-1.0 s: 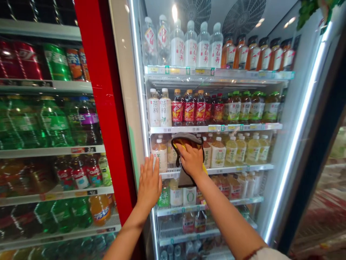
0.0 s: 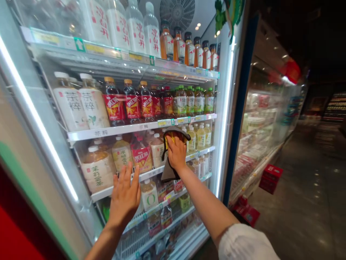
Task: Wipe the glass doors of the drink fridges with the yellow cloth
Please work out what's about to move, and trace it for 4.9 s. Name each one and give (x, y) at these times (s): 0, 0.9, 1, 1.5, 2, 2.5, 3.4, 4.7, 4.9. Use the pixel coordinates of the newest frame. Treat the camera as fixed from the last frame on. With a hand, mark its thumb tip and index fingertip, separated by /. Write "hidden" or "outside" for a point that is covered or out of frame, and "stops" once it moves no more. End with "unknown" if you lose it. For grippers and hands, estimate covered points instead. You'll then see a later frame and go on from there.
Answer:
yellow and grey cloth: (174, 150) (189, 150) (198, 142) (210, 139) (219, 130) (225, 142) (216, 152) (210, 155) (192, 166)
left hand: (138, 184)/(138, 169) (160, 174)/(168, 160) (164, 172)/(173, 157) (180, 164)/(188, 151) (191, 159)/(199, 146) (199, 159)/(207, 147) (195, 167)/(203, 153) (169, 181)/(169, 165) (165, 185)/(167, 168)
right hand: (169, 149)/(166, 139) (185, 147)/(182, 140) (194, 141)/(193, 133) (207, 136)/(205, 129) (216, 127)/(214, 120) (222, 138)/(222, 132) (212, 148)/(210, 144) (206, 151)/(205, 145) (188, 164)/(184, 159)

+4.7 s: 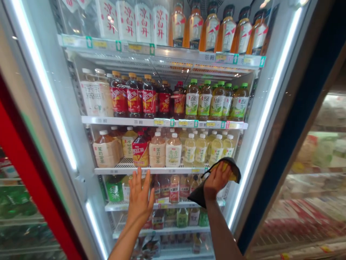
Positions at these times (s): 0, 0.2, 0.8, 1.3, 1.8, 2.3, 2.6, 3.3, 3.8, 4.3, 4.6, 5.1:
yellow and grey cloth: (218, 179) (187, 183) (169, 190) (142, 197) (104, 194) (80, 160) (79, 155) (84, 181) (85, 184) (94, 180) (113, 205) (132, 197)
left hand: (150, 189)/(150, 173) (145, 191)/(147, 174) (123, 200)/(133, 182) (92, 210)/(104, 187) (48, 218)/(68, 190) (44, 213)/(56, 188) (41, 207)/(43, 185) (25, 220)/(23, 194) (23, 216)/(16, 192) (39, 209)/(33, 186) (55, 205)/(47, 185) (80, 199)/(76, 182)
right hand: (212, 172)/(216, 163) (183, 179)/(182, 170) (162, 185)/(158, 176) (133, 192)/(124, 184) (95, 190)/(80, 184) (59, 159)/(45, 150) (57, 158)/(43, 149) (67, 185)/(52, 178) (72, 188)/(59, 181) (85, 182)/(73, 174) (109, 196)/(103, 188) (129, 190)/(124, 179)

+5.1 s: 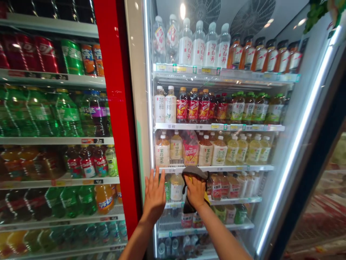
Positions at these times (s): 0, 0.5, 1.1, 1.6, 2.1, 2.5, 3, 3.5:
yellow and grey cloth: (195, 186) (207, 183) (219, 177) (236, 175) (255, 171) (268, 175) (284, 174) (285, 185)
left hand: (161, 186)/(164, 170) (176, 182)/(180, 168) (198, 180)/(202, 166) (211, 181)/(219, 168) (220, 182)/(229, 170) (232, 183)/(242, 171) (242, 184)/(253, 171) (244, 189)/(253, 175)
right hand: (190, 180)/(184, 171) (205, 177)/(200, 168) (215, 173)/(209, 166) (230, 171)/(225, 165) (250, 168)/(246, 161) (264, 170)/(261, 164) (281, 169)/(281, 163) (281, 179)/(282, 172)

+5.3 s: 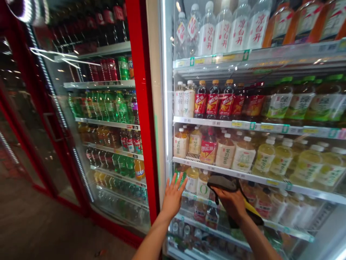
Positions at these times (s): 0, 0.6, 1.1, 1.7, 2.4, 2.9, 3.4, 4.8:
yellow and grey cloth: (232, 196) (187, 176) (180, 168) (173, 168) (176, 191) (188, 190) hidden (285, 221)
left hand: (174, 195)/(187, 178) (152, 186)/(165, 171) (149, 187)/(160, 172) (148, 186)/(154, 171) (148, 194)/(155, 177) (160, 187)/(165, 173) (176, 192)/(185, 180) (231, 213)/(249, 207)
right hand: (218, 187)/(208, 181) (182, 174)/(176, 166) (173, 169)/(165, 162) (165, 168)/(157, 161) (170, 189)/(161, 186) (184, 188)/(177, 182) unknown

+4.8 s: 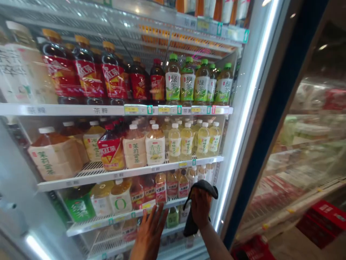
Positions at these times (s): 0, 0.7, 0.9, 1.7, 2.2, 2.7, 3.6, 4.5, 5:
yellow and grey cloth: (199, 203) (218, 194) (226, 196) (229, 181) (231, 193) (214, 200) (178, 204) (146, 204) (142, 226)
right hand: (193, 201)/(191, 190) (217, 185)/(221, 175) (226, 184)/(231, 174) (233, 173)/(237, 164) (231, 182)/(233, 173) (208, 190)/(207, 179) (168, 198)/(164, 187) (134, 199)/(137, 178) (147, 223)/(143, 203)

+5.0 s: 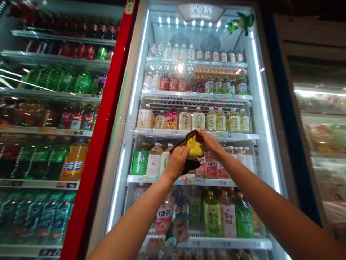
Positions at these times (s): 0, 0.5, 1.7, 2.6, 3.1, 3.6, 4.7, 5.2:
yellow and grey cloth: (189, 150) (178, 149) (161, 132) (130, 129) (119, 135) (123, 145) (180, 146) (183, 145)
left hand: (184, 156)/(191, 148) (184, 151)/(189, 137) (178, 141)/(178, 128) (143, 136)/(142, 124) (135, 138)/(133, 127) (139, 146)/(135, 135) (189, 153)/(192, 139) (194, 153)/(196, 139)
right hand: (198, 126)/(191, 132) (187, 146)/(189, 144) (207, 147)/(202, 144) (172, 155)/(167, 151) (177, 160)/(170, 154) (184, 168)/(179, 163) (216, 167)/(210, 163) (232, 166)/(225, 161)

